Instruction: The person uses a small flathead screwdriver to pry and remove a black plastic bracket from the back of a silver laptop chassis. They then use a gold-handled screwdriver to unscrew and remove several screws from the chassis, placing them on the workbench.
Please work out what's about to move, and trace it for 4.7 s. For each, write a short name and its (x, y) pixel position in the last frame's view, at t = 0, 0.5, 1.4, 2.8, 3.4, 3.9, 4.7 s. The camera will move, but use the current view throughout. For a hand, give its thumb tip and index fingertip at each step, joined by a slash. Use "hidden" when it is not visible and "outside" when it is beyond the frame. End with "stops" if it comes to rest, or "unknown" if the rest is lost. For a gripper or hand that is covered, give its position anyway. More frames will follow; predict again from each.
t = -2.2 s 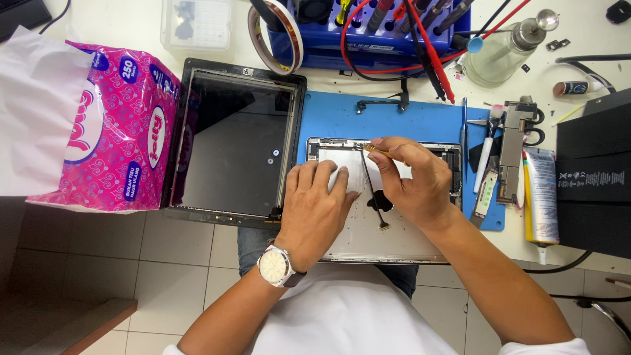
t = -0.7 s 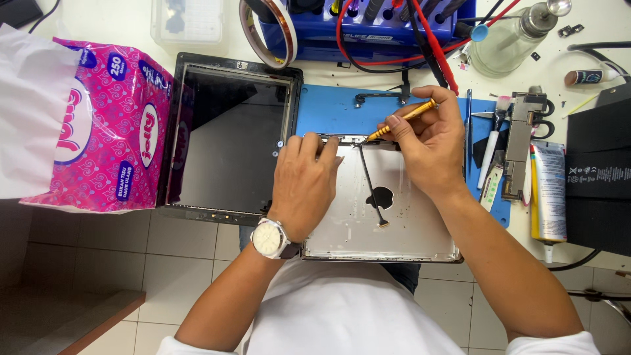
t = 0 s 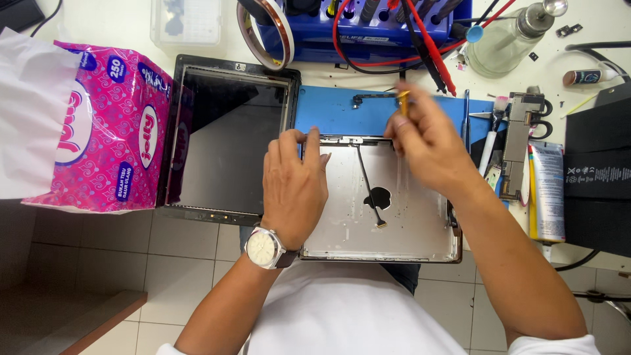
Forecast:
gold-handled screwdriver: (403, 105) (372, 135) (402, 153) (407, 144) (382, 138) (444, 95) (443, 138)
left hand: (321, 152)/(316, 134) (313, 153)/(311, 128) (322, 161)/(324, 138) (323, 170)/(315, 128) (309, 161)/(314, 133) (309, 160)/(311, 143) (392, 169)/(397, 166)
right hand: (400, 120)/(394, 86) (373, 147)/(372, 138) (394, 155)/(392, 152) (399, 148)/(398, 142) (380, 147)/(379, 139) (438, 102)/(423, 107) (478, 110)/(445, 113)

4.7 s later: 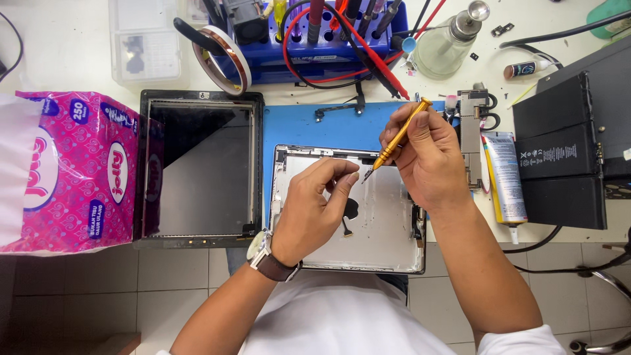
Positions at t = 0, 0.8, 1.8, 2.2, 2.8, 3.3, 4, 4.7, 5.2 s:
gold-handled screwdriver: (396, 140) (418, 132) (427, 132) (415, 132) (405, 132) (347, 135) (345, 140) (320, 140) hidden
left hand: (353, 174)/(358, 170) (370, 167)/(369, 173) (338, 151)/(341, 157) (336, 149)/(341, 159) (320, 141)/(336, 151) (322, 195)/(314, 182) (327, 200)/(314, 183) stops
right hand: (422, 111)/(395, 117) (440, 110)/(416, 116) (441, 124)/(437, 123) (433, 123)/(428, 123) (423, 125)/(417, 123) (344, 134)/(351, 105) (342, 138)/(345, 114) (317, 151)/(316, 139) (314, 151)/(324, 145)

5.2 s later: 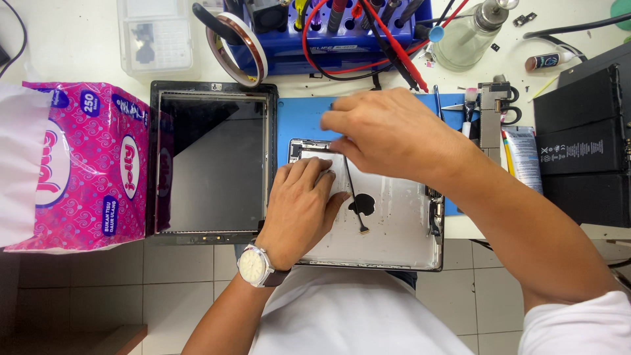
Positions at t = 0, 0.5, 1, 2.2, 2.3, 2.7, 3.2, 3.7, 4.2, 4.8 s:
gold-handled screwdriver: hidden hidden hidden hidden hidden (380, 119) (384, 127) (393, 125) stops
left hand: (346, 193)/(332, 178) (345, 193)/(332, 178) (345, 192)/(331, 179) (346, 191)/(333, 178) (346, 192)/(332, 177) (351, 197)/(335, 179) (353, 204)/(343, 181) (389, 241)/(389, 212) (393, 250)/(392, 204) (401, 252)/(397, 202)
right hand: (336, 143)/(347, 137) (330, 144)/(334, 141) (336, 147)/(329, 140) (335, 146)/(308, 126) (337, 146)/(317, 134) (366, 125)/(352, 106) (390, 127)/(386, 122) (402, 143)/(404, 132) (401, 153)/(401, 143) (399, 153)/(400, 144)

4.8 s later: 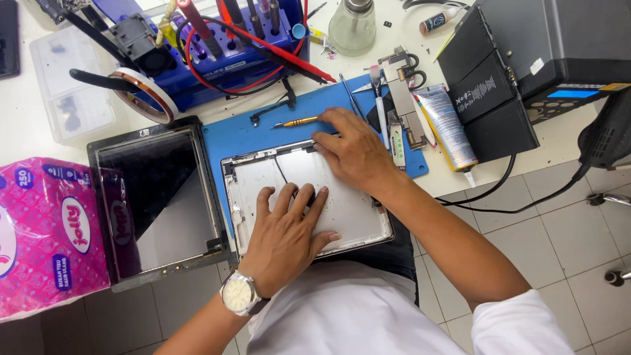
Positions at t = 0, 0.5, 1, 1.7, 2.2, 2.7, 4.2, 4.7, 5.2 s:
blue metal tweezers: (351, 99) (351, 99) (351, 99) (351, 99) (351, 99) (350, 86) (347, 147) (344, 147) (340, 147)
left hand: (339, 233)/(324, 189) (315, 223)/(311, 197) (313, 224)/(310, 198) (317, 225)/(312, 199) (321, 224)/(312, 199) (320, 216)/(308, 205) (327, 198)/(320, 179) stops
right hand: (317, 143)/(315, 136) (323, 206)/(325, 193) (324, 204)/(329, 202) (324, 210)/(331, 205) (351, 121)/(350, 119) (348, 94)/(350, 79) (361, 146)/(358, 143) (354, 146)/(353, 143) (349, 146)/(349, 143)

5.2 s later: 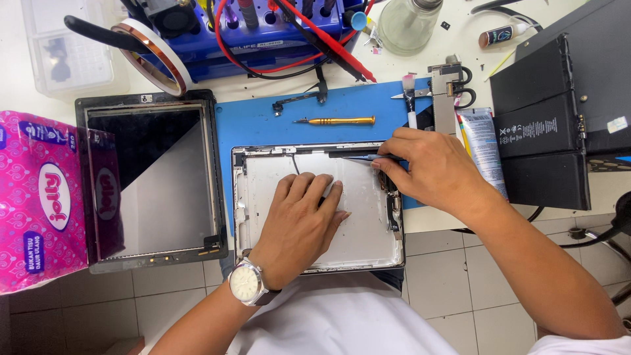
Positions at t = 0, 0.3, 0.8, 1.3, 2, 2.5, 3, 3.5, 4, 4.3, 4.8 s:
blue metal tweezers: (369, 158) (368, 157) (368, 157) (367, 158) (370, 159) (368, 156) (383, 146) (387, 191) (376, 222) (367, 228) (369, 239)
left hand: (345, 212)/(339, 188) (343, 212)/(339, 187) (343, 211)/(340, 187) (342, 211)/(340, 188) (340, 210)/(340, 187) (339, 211)/(339, 187) (336, 205)/(337, 186) (354, 185)/(357, 188) (334, 221)/(329, 202) (337, 242)/(331, 203) (338, 245)/(332, 204)
right hand: (381, 160)/(380, 156) (379, 156)/(377, 155) (381, 161)/(379, 154) (381, 160)/(380, 155) (386, 163)/(384, 158) (384, 158)/(383, 156) (392, 151)/(388, 146) (386, 180)/(384, 176) (378, 222)/(387, 214) (368, 226)/(381, 221) (372, 234)/(386, 233)

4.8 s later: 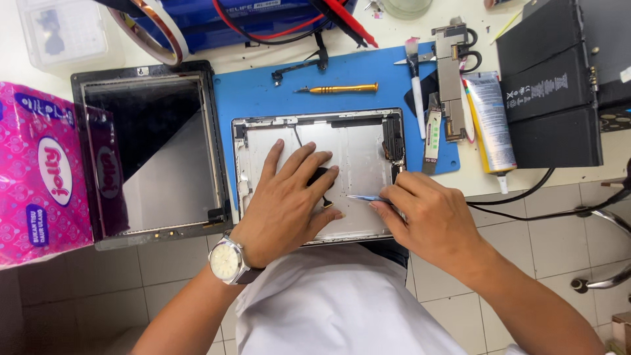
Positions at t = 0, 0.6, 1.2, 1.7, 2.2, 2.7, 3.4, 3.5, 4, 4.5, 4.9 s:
blue metal tweezers: (373, 198) (372, 194) (368, 194) (358, 221) (358, 224) (362, 229) (359, 219) (354, 215) (351, 213) (351, 208) (349, 204)
right hand: (376, 201)/(390, 200) (371, 197)/(383, 196) (370, 197)/(386, 199) (364, 213)/(349, 200) (369, 213)/(341, 190) (367, 217)/(342, 196) (372, 211)/(340, 184) (365, 208)/(336, 175) (363, 209)/(337, 173) (356, 203)/(340, 169) (354, 200)/(334, 165)

